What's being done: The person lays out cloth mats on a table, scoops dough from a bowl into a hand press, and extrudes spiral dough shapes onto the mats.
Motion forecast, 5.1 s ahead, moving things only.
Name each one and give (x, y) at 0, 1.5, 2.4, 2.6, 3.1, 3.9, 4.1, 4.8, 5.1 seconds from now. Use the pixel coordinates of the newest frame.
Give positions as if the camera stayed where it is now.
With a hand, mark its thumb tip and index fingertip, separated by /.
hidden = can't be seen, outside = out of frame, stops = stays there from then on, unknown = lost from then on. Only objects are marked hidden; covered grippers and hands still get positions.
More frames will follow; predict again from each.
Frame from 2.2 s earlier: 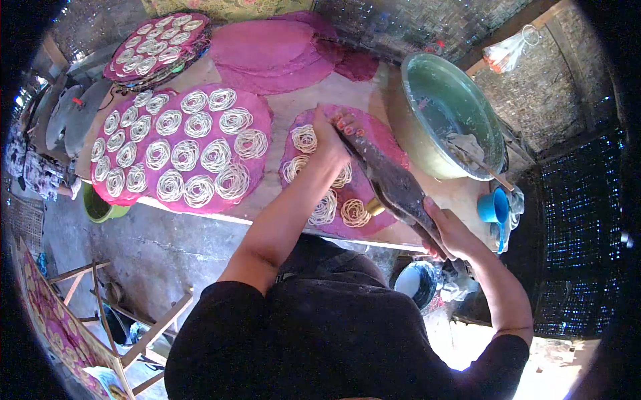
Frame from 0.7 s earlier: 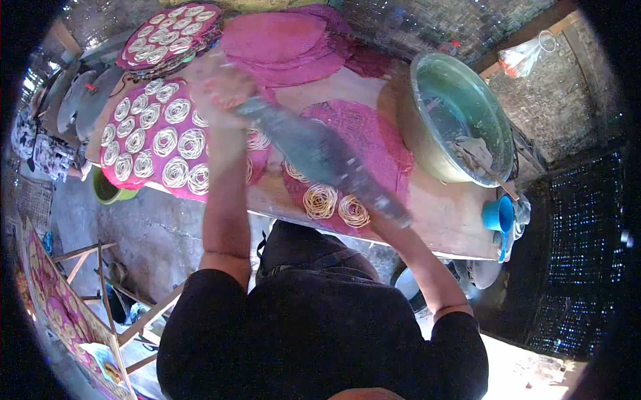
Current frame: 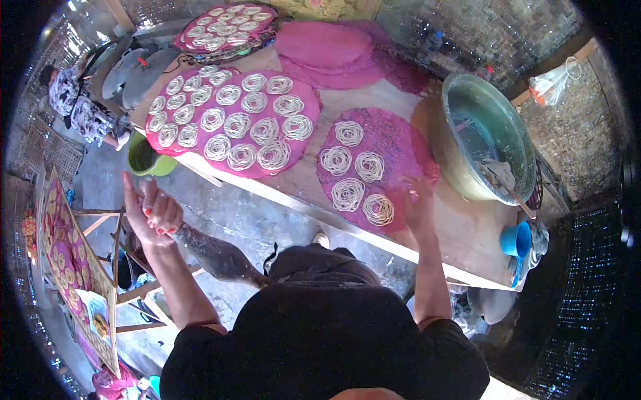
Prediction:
wooden press handle with brass barrel: (218, 262) (346, 211) (396, 180) (424, 203) (461, 116) (442, 94) (453, 107) (441, 104) (424, 131)
wooden press handle with white plunger: (222, 257) (351, 206) (411, 145) (425, 162) (502, 70) (538, 162) (543, 156) (527, 113) (512, 112)
left hand: (124, 175)/(144, 212) (188, 120)/(238, 156) (395, 199)/(402, 173) (407, 218)/(414, 201) (447, 137)/(439, 133) (441, 114)/(443, 92) (451, 119)/(458, 96) (439, 120)/(439, 101) (421, 148)/(425, 117)
right hand: (403, 192)/(403, 180) (476, 132)/(495, 116) (467, 158)/(469, 177) (470, 136)/(458, 154) (514, 36)/(515, 8) (571, 111)/(577, 98) (565, 86)/(572, 67) (525, 56)/(541, 22) (533, 78)/(543, 59)

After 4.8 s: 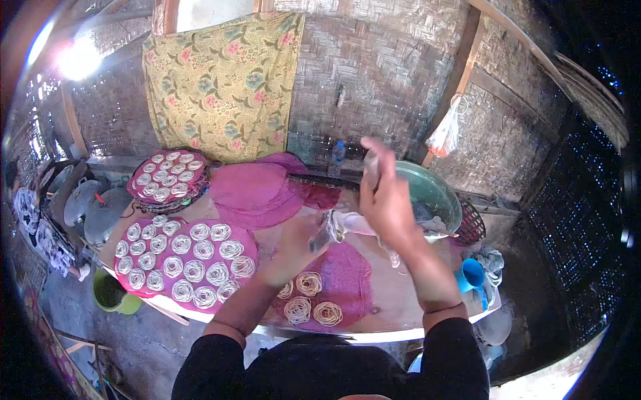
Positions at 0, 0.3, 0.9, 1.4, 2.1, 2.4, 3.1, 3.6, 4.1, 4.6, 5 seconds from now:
wooden press handle with brass barrel: (333, 226) (329, 248) (294, 173) (302, 174) (300, 179) (300, 182) (294, 183) (292, 182) (290, 180) (289, 185) (338, 158)
wooden press handle with white plunger: (375, 215) (386, 206) (367, 186) (322, 192) (321, 196) (321, 194) (319, 196) (317, 197) (313, 199) (310, 201) (282, 154)
wooden dough spatula: (441, 234) (441, 234) (441, 234) (426, 226) (436, 207) (425, 209) (417, 209) (417, 214) (412, 218) (423, 194) (415, 176)
left hand: (334, 238)/(331, 224) (330, 260)/(327, 237) (323, 178)/(316, 162) (316, 190)/(315, 173) (314, 188)/(306, 175) (316, 194)/(310, 176) (309, 195)/(302, 178) (310, 194)/(303, 179) (306, 190)/(301, 177) (307, 193)/(301, 182) (340, 158)/(334, 146)
right hand: (366, 174)/(369, 142) (395, 169)/(398, 149) (407, 185)/(395, 182) (432, 227)/(438, 224) (445, 201)/(447, 202) (432, 207)/(433, 206) (425, 204)/(427, 207) (425, 209)/(426, 211) (423, 214)/(424, 215) (440, 195)/(439, 198) (447, 188)/(440, 187)

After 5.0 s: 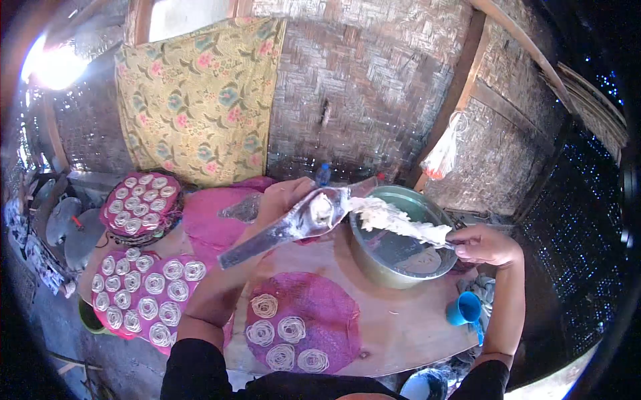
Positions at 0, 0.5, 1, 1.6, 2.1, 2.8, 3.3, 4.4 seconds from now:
wooden press handle with brass barrel: (319, 211) (312, 259) (274, 246) (264, 216) (308, 244) (310, 217) (305, 205) (284, 302)
wooden press handle with white plunger: (246, 208) (212, 270) (193, 278) (236, 273) (228, 261) (236, 255) (234, 228) (384, 297)
wooden dough spatula: (416, 231) (373, 277) (342, 276) (360, 254) (355, 281) (342, 228) (414, 237) (438, 267)
left hand: (321, 211)/(313, 195) (310, 265)/(301, 241) (274, 242)/(268, 231) (272, 212)/(265, 202) (306, 243)/(307, 232) (318, 223)/(302, 208) (299, 206)/(291, 192) (294, 319)/(294, 296)
right hand: (454, 251)/(444, 244) (371, 297)/(356, 272) (397, 302)/(389, 280) (402, 287)/(395, 264) (389, 296)/(384, 284) (366, 275)/(364, 251) (433, 254)/(426, 246) (377, 312)/(381, 258)

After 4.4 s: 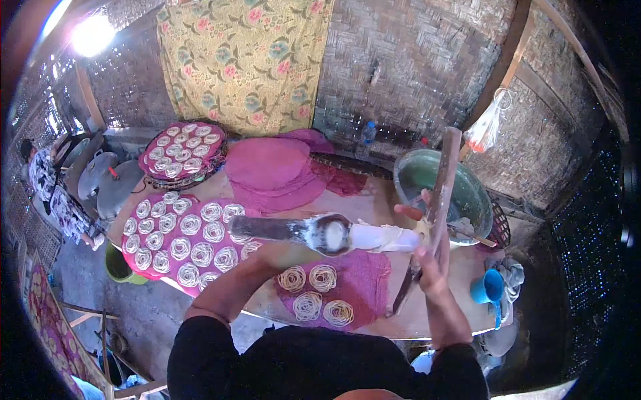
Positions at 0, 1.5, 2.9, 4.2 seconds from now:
wooden press handle with brass barrel: (329, 235) (380, 280) (396, 288) (363, 264)
wooden press handle with white plunger: (429, 235) (406, 266) (408, 275) (372, 251)
left hand: (336, 253)/(339, 230) (356, 205)/(380, 212) (365, 212)/(373, 222) (321, 199)/(335, 207)
right hand: (422, 246)/(428, 197) (428, 289)/(402, 308) (438, 294)/(415, 310) (396, 262)/(393, 290)

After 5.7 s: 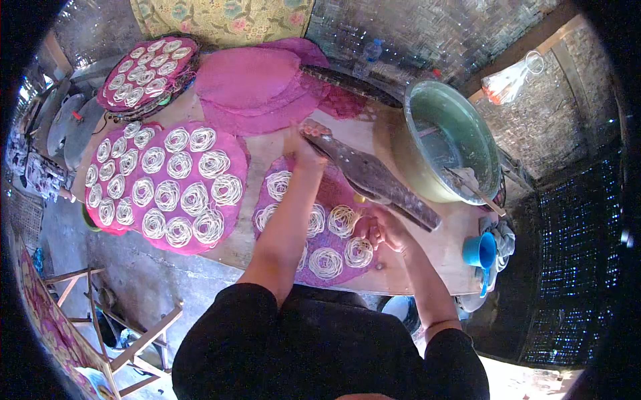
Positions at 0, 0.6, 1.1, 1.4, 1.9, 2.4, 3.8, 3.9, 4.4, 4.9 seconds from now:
wooden press handle with brass barrel: (366, 190) (384, 190) (395, 211) (394, 203) (396, 216) (385, 186) (322, 173) (330, 174) (349, 166) (319, 147)
wooden press handle with white plunger: (370, 174) (402, 182) (406, 198) (406, 194) (405, 206) (391, 176) (327, 159) (333, 160) (354, 154) (320, 136)
left hand: (295, 119)/(301, 129) (320, 89)/(350, 108) (340, 114)/(357, 133) (342, 108)/(358, 124) (349, 126)/(357, 143) (309, 106)/(324, 121) (239, 106)/(256, 115) (250, 111)/(266, 117) (268, 99)/(276, 111) (232, 109)/(239, 119)
right hand: (369, 208)/(356, 214) (435, 203)/(410, 225) (435, 219)/(427, 249) (429, 219)/(423, 244) (447, 214)/(411, 227) (379, 226)/(378, 204) (352, 165)/(371, 201) (361, 167)/(379, 200) (400, 141)/(369, 172) (336, 178)/(327, 168)

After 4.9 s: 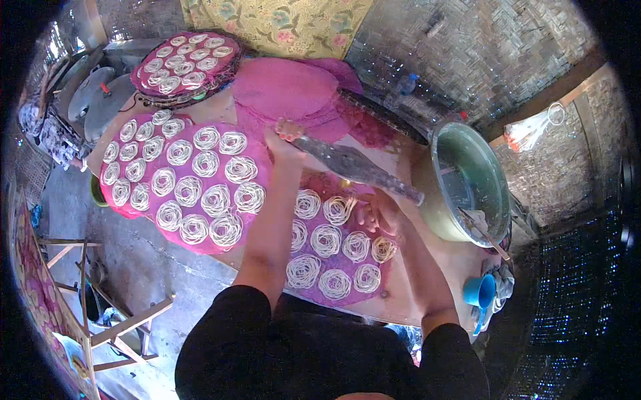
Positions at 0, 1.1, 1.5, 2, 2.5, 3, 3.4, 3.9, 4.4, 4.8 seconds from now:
wooden press handle with brass barrel: (349, 173) (276, 297) (361, 288) (410, 211) (348, 106) (372, 83) (347, 93) (338, 105) (426, 110) (435, 147)
wooden press handle with white plunger: (352, 163) (293, 302) (376, 294) (484, 245) (441, 148) (382, 122) (370, 126) (367, 131) (346, 84) (325, 121)
wooden dough spatula: (488, 237) (488, 237) (488, 237) (488, 237) (488, 237) (496, 219) (495, 211) (473, 210) (518, 164) (525, 184)
left hand: (270, 119)/(277, 131) (295, 302)/(301, 285) (354, 306)/(365, 295) (391, 230)/(397, 220) (383, 118)/(385, 99) (393, 103)/(381, 86) (366, 108)/(361, 93) (360, 121)/(355, 100) (428, 119)/(424, 96) (432, 152)/(432, 128)
right hand: (361, 205)/(352, 194) (365, 308)/(354, 272) (437, 263)/(424, 221) (508, 173)/(523, 146) (495, 185)/(483, 175) (502, 222)/(502, 223) (503, 220)/(503, 221) (481, 215)/(483, 214) (546, 193)/(537, 174) (507, 201)/(504, 162)

